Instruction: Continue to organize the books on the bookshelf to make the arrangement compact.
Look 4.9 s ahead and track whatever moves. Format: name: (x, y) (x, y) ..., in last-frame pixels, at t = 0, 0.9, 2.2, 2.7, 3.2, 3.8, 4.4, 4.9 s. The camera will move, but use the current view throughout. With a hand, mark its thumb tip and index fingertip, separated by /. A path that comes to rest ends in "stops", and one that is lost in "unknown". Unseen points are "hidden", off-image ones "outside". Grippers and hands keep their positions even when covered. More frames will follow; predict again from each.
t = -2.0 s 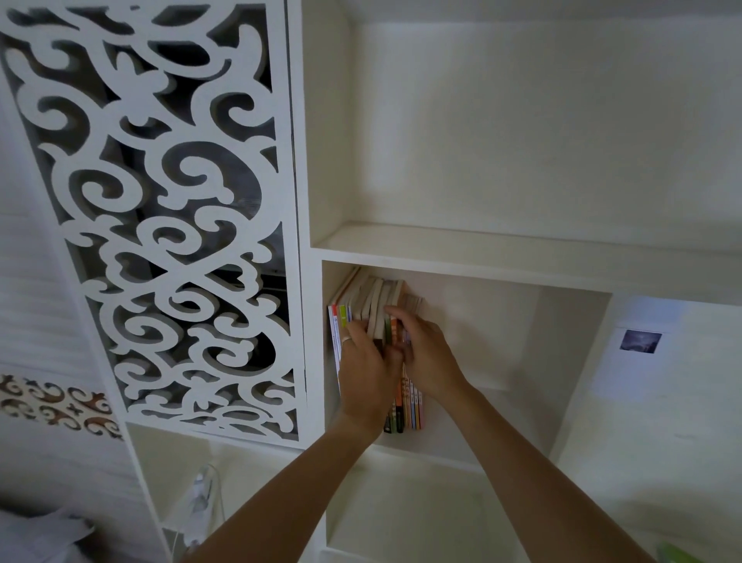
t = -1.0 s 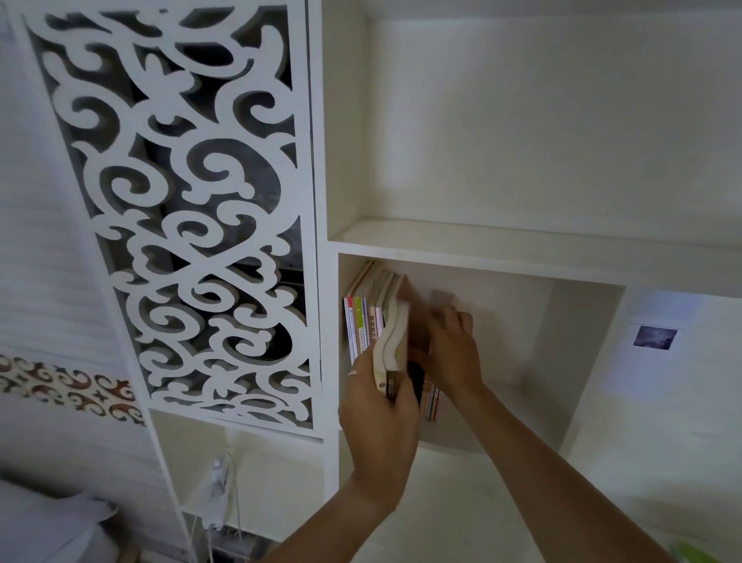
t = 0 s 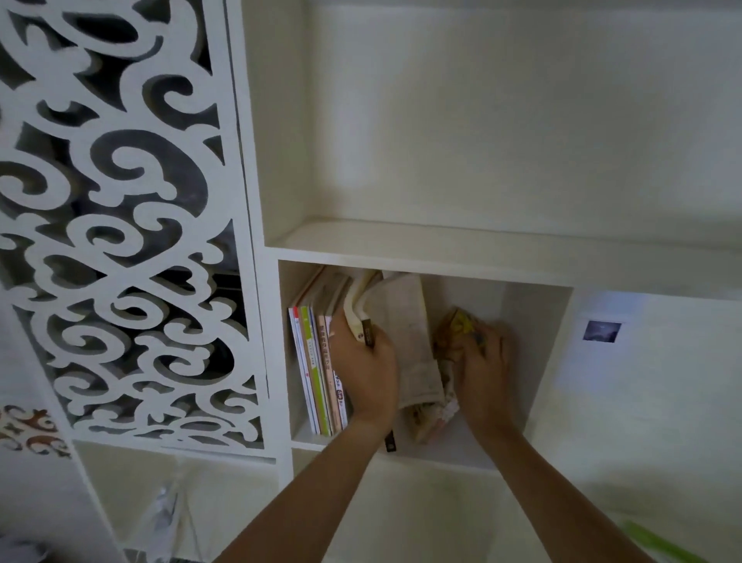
yellow-green book with dark spine: (397, 346) (384, 375) (376, 380) (377, 367) (451, 394) (424, 417) (359, 402) (376, 376)
cream paperback book: (356, 319) (372, 398) (358, 416) (344, 354) stops
bunch of small thin colorful books: (450, 369) (417, 375) (394, 363) (401, 371) hidden hidden (402, 388) (427, 341)
left hand: (371, 323)/(357, 300) (389, 332)/(374, 294) (364, 384)/(379, 370) (372, 403)/(380, 391) (408, 363)/(411, 349) (406, 388)/(402, 382) (346, 374)/(347, 380) (371, 363)/(363, 356)
right hand: (460, 368)/(463, 345) (401, 366)/(404, 366) (388, 370)/(392, 364) (407, 397)/(405, 395) (436, 394)/(430, 393) (429, 399)/(423, 387) (387, 419)/(401, 359) (419, 368)/(442, 364)

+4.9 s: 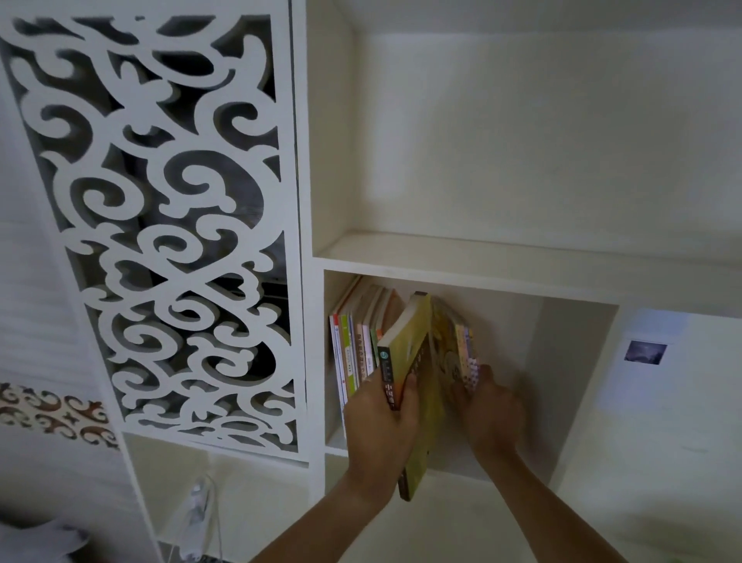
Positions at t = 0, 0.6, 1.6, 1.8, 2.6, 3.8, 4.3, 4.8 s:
yellow-green book with dark spine: (413, 385) (429, 352) (406, 371) (407, 369) (387, 378) stops
bunch of small thin colorful books: (460, 354) (436, 356) (425, 383) (423, 382) (414, 381) (413, 379) (413, 374) (411, 414)
left hand: (411, 372)/(401, 365) (432, 366)/(420, 349) (404, 380)/(394, 386) (405, 381)/(394, 388) (370, 363)/(359, 359) (372, 398)/(378, 322) (351, 355)/(367, 313) (354, 359)/(337, 324)
right hand: (453, 381)/(476, 378) (437, 387)/(445, 375) (412, 443)/(433, 369) (408, 448)/(435, 372) (392, 442)/(418, 372) (382, 439)/(421, 380) (372, 438)/(422, 372) (365, 339)/(367, 302)

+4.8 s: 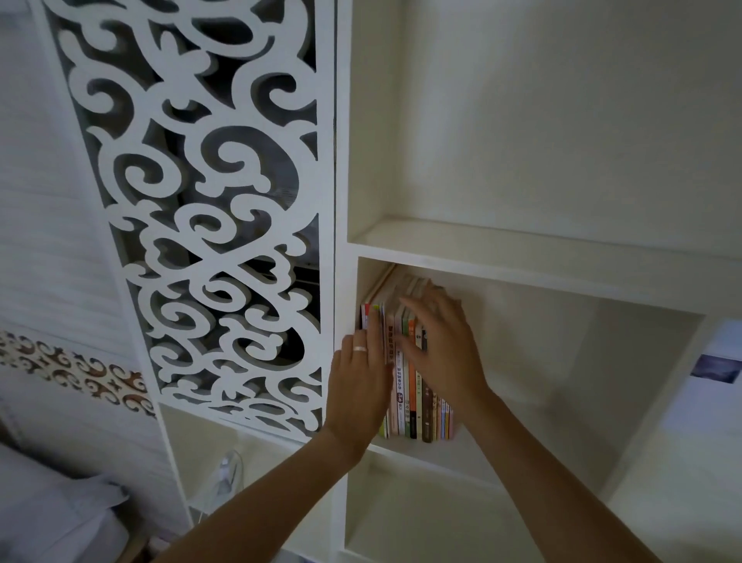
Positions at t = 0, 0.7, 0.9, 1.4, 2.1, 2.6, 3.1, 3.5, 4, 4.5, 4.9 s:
bunch of small thin colorful books: (444, 416) (444, 416) (444, 416) (444, 416) (444, 416) (444, 416) (444, 416) (444, 416) (444, 416) (444, 416) (504, 426)
thin tan booklet: (391, 335) (391, 335) (391, 335) (389, 362) (374, 378) (396, 473) (419, 388) (405, 340) (393, 330) (395, 349) (398, 365)
left hand: (385, 353)/(370, 315) (371, 344)/(365, 300) (375, 346)/(373, 300) (377, 319)/(380, 311) (383, 349)/(380, 334) (409, 377)/(398, 394) (416, 324)/(419, 330) (403, 327)/(406, 318) (392, 334)/(389, 300) (402, 364)/(398, 322) (464, 451)/(481, 430)
right hand: (398, 332)/(402, 293) (384, 335)/(386, 296) (384, 334)/(386, 296) (386, 334)/(386, 295) (397, 360)/(391, 318) (398, 356)/(395, 314) (420, 348)/(424, 323) (418, 357)/(418, 323) (426, 368)/(412, 315) (433, 366)/(428, 308) (515, 454)/(537, 425)

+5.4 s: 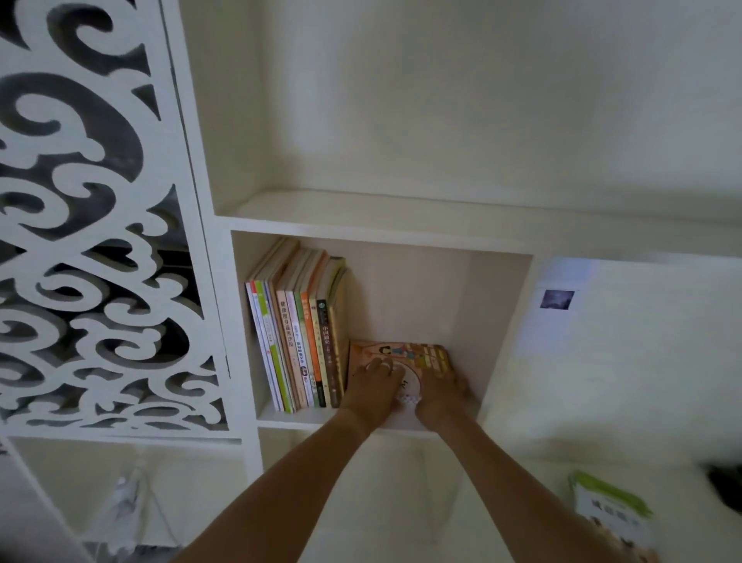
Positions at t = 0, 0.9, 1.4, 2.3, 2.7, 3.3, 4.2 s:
bunch of small thin colorful books: (403, 376) (365, 322) (365, 325) (337, 323) (328, 334) (323, 341) (322, 349)
left hand: (392, 386)/(394, 364) (376, 366)/(366, 354) (353, 367)/(351, 366) (344, 379)/(354, 372) (328, 366)/(329, 342) (312, 371)/(293, 318) (301, 373)/(294, 323)
right hand: (417, 404)/(424, 375) (397, 353)/(412, 331) (363, 363)/(367, 346) (355, 363)/(354, 334) (335, 375)/(348, 335) (320, 380)/(350, 331) (327, 400)/(356, 330)

